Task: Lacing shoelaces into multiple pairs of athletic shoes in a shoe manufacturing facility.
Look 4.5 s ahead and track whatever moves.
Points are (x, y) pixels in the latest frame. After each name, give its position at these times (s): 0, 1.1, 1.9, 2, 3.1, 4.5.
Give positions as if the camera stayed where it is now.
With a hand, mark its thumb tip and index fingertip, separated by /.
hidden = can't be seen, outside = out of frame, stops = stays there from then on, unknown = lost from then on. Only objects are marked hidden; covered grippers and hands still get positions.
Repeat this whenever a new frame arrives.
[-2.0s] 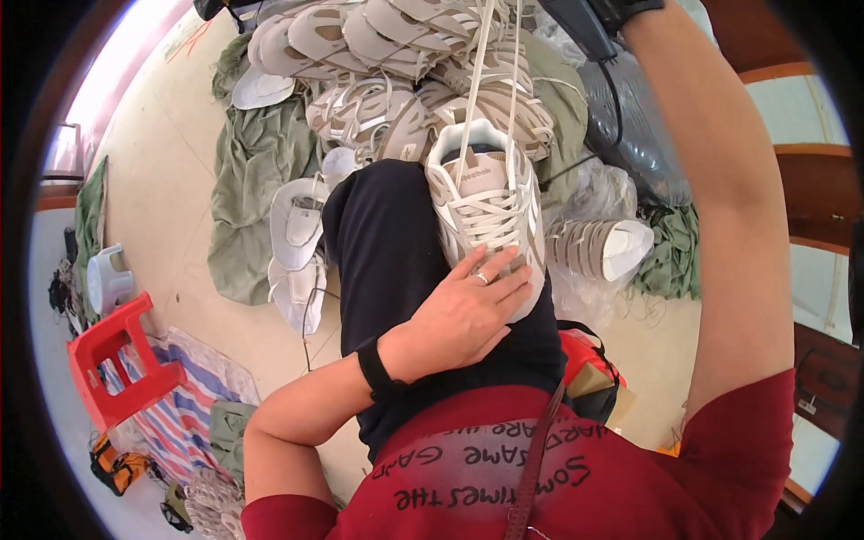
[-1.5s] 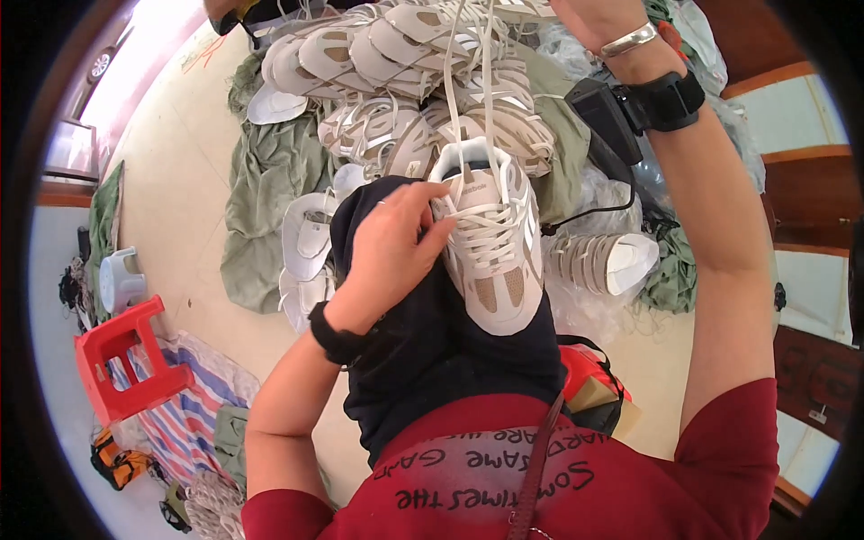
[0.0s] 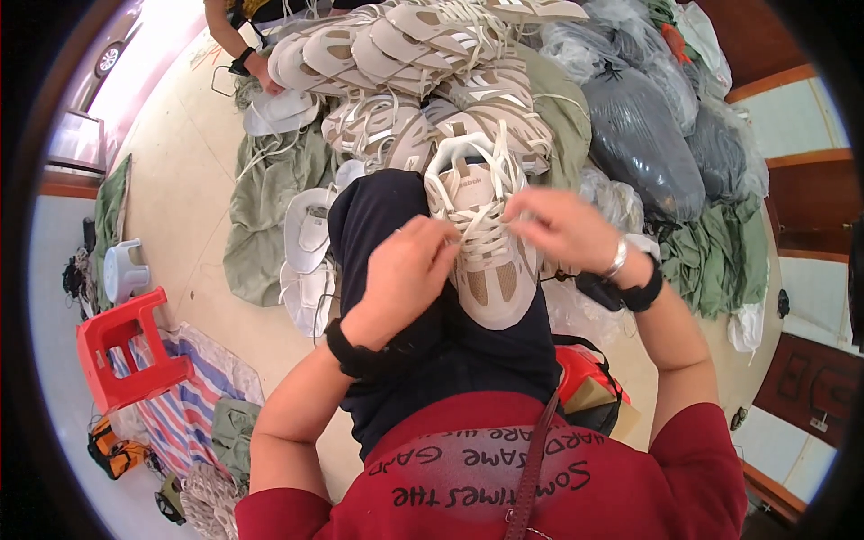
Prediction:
white shoelace: (481, 223) (463, 217) (480, 217) (477, 214) (479, 212) (470, 202)
left hand: (447, 245)/(446, 232) (389, 134)/(433, 149) (267, 182)/(297, 154) (246, 208)/(266, 181) (354, 217)/(354, 201) (413, 207)/(418, 205)
right hand: (521, 219)/(519, 210) (530, 20)/outside (619, 179)/(586, 196) (683, 176)/(665, 188) (541, 189)/(536, 195) (502, 188)/(508, 194)

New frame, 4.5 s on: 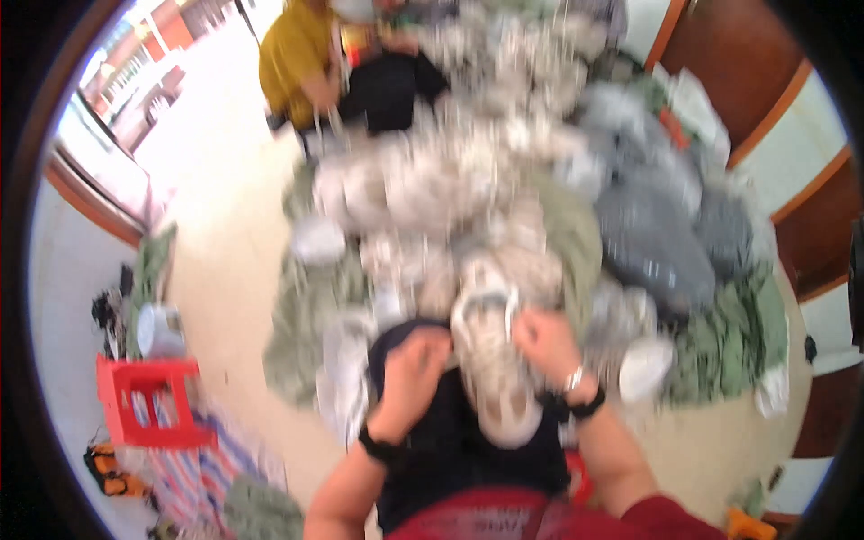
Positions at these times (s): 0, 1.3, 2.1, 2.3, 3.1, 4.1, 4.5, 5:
beige and white sneaker upper: (494, 354) (492, 367) (495, 365) (495, 364) (497, 373) (497, 367) (497, 377) (494, 363)
white shoelace: (487, 340) (489, 355) (493, 351) (493, 350) (490, 360) (490, 358) (488, 368) (486, 346)
left hand: (439, 345)/(444, 342) (442, 349)/(442, 341) (454, 338)/(451, 337) (456, 337)/(454, 333) (452, 353)/(462, 336) (463, 347)/(458, 339) (461, 350)/(453, 347) (428, 241)/(430, 247)
right hand: (515, 326)/(521, 330) (512, 330)/(518, 334) (520, 325)/(525, 330) (521, 324)/(526, 328) (516, 332)/(509, 303) (504, 333)/(512, 327) (499, 336)/(505, 332) (477, 208)/(477, 215)

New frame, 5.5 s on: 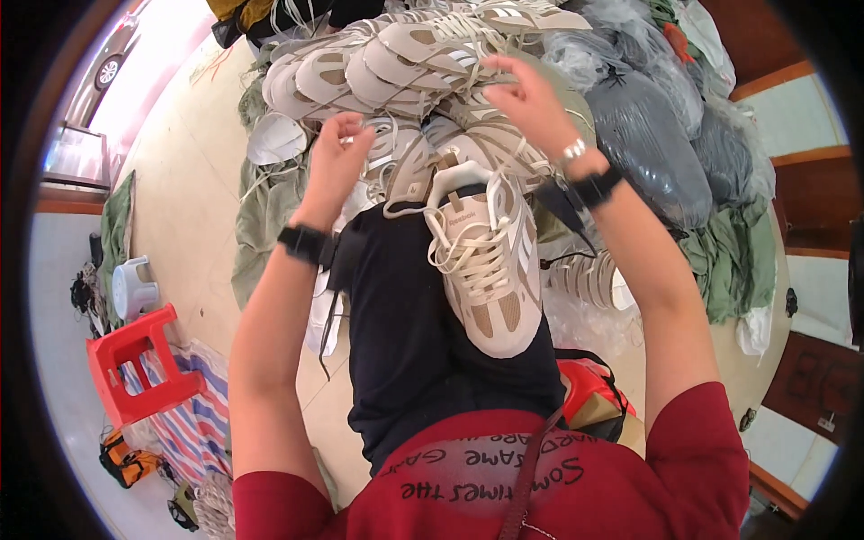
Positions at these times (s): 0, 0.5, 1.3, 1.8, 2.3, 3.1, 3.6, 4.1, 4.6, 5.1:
left hand: (371, 129)/(364, 123) (454, 266)/(442, 243) (452, 262)/(441, 249) (448, 263)/(440, 254) (446, 265)/(439, 251) (450, 266)/(442, 250) (450, 266)/(444, 253) (460, 276)/(456, 264) (455, 280)/(452, 264) (453, 285)/(450, 269)
right hand: (493, 92)/(492, 68) (500, 246)/(501, 232) (492, 236)/(495, 227) (507, 244)/(508, 230) (509, 247)/(511, 236) (502, 202)/(502, 194) (525, 243)/(517, 219) (524, 246)/(521, 235) (529, 249)/(525, 236) (520, 251)/(519, 241)

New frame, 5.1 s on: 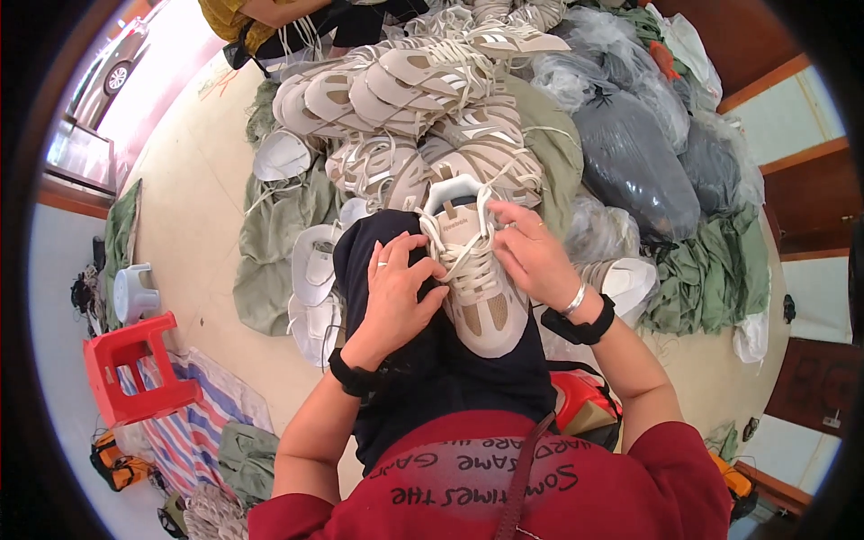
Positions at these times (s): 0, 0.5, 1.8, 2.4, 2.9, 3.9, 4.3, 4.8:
beige and white sneaker upper: (475, 267) (473, 259) (473, 259) (479, 263) (478, 262) (481, 252) stops
left hand: (440, 290)/(438, 275) (430, 295)/(437, 264) (394, 265)/(387, 271) (293, 361)/(295, 362) (404, 325)/(398, 310) (493, 362)/(525, 311) (492, 362)/(524, 309) (492, 351)/(521, 300)
right hand: (502, 257)/(500, 247) (528, 263)/(522, 241) (489, 317)/(507, 254) (502, 326)/(518, 255) (498, 323)/(518, 256) (524, 284)/(525, 250) (521, 281)/(523, 249) (508, 290)/(524, 242)

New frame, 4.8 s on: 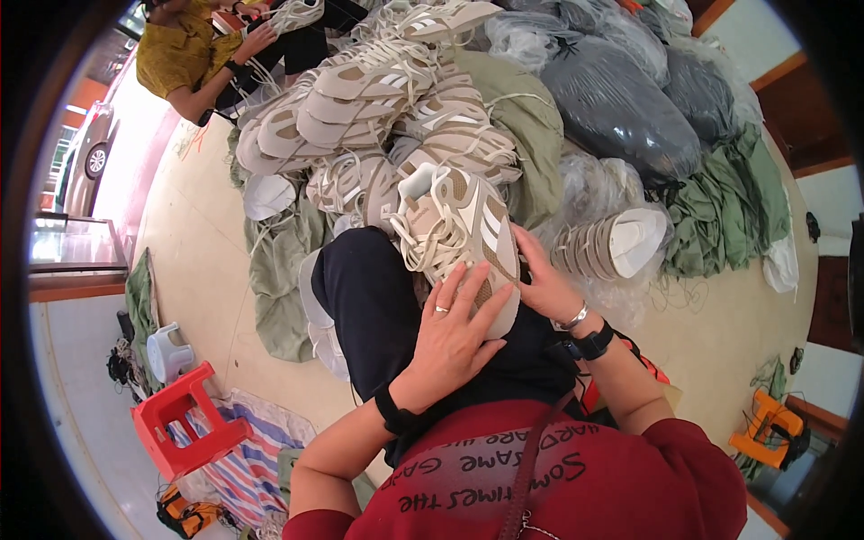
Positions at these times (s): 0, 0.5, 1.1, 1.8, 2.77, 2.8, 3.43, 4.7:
beige and white sneaker upper: (460, 243) (414, 204) (398, 201) (397, 323) (683, 223) (667, 233) (641, 227) (647, 250)
left hand: (494, 345)/(509, 290) (392, 272)/(377, 218) (312, 266)/(311, 238) (271, 298)/(275, 265) (302, 274)/(302, 245) (304, 274)/(303, 245) (330, 281)/(337, 258) (335, 300)/(343, 280)
right hand: (503, 278)/(508, 225) (491, 288)/(502, 223) (515, 252)/(522, 205) (507, 345)/(506, 343) (650, 252)/(656, 251) (637, 256)/(642, 254) (605, 251)/(603, 244) (580, 266)/(587, 249)

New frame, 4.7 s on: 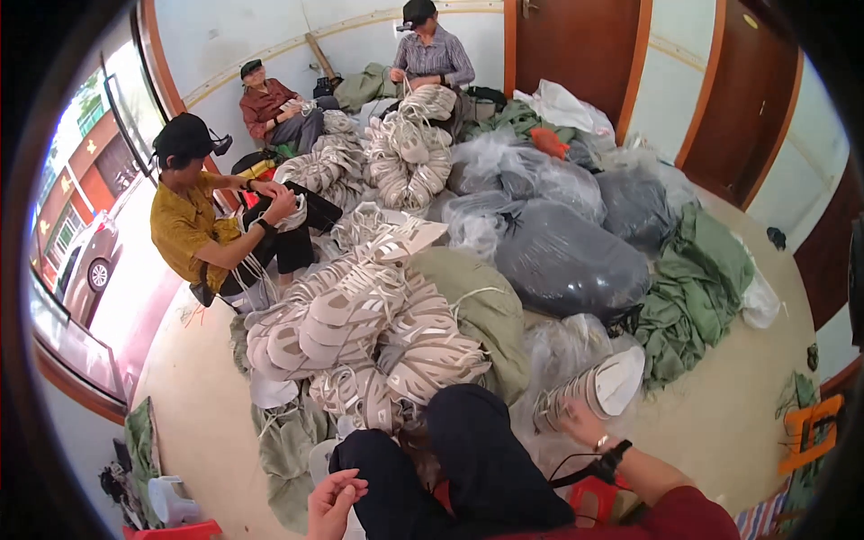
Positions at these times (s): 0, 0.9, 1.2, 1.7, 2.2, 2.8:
left hand: (351, 485)/(356, 469) (310, 493)/(316, 479) (310, 496)/(315, 483) outside outside outside
right hand: (563, 420)/(567, 402) outside/(607, 531) (576, 535)/(574, 512) (554, 507)/(558, 478) (474, 533)/(449, 514) (487, 539)/(458, 515)

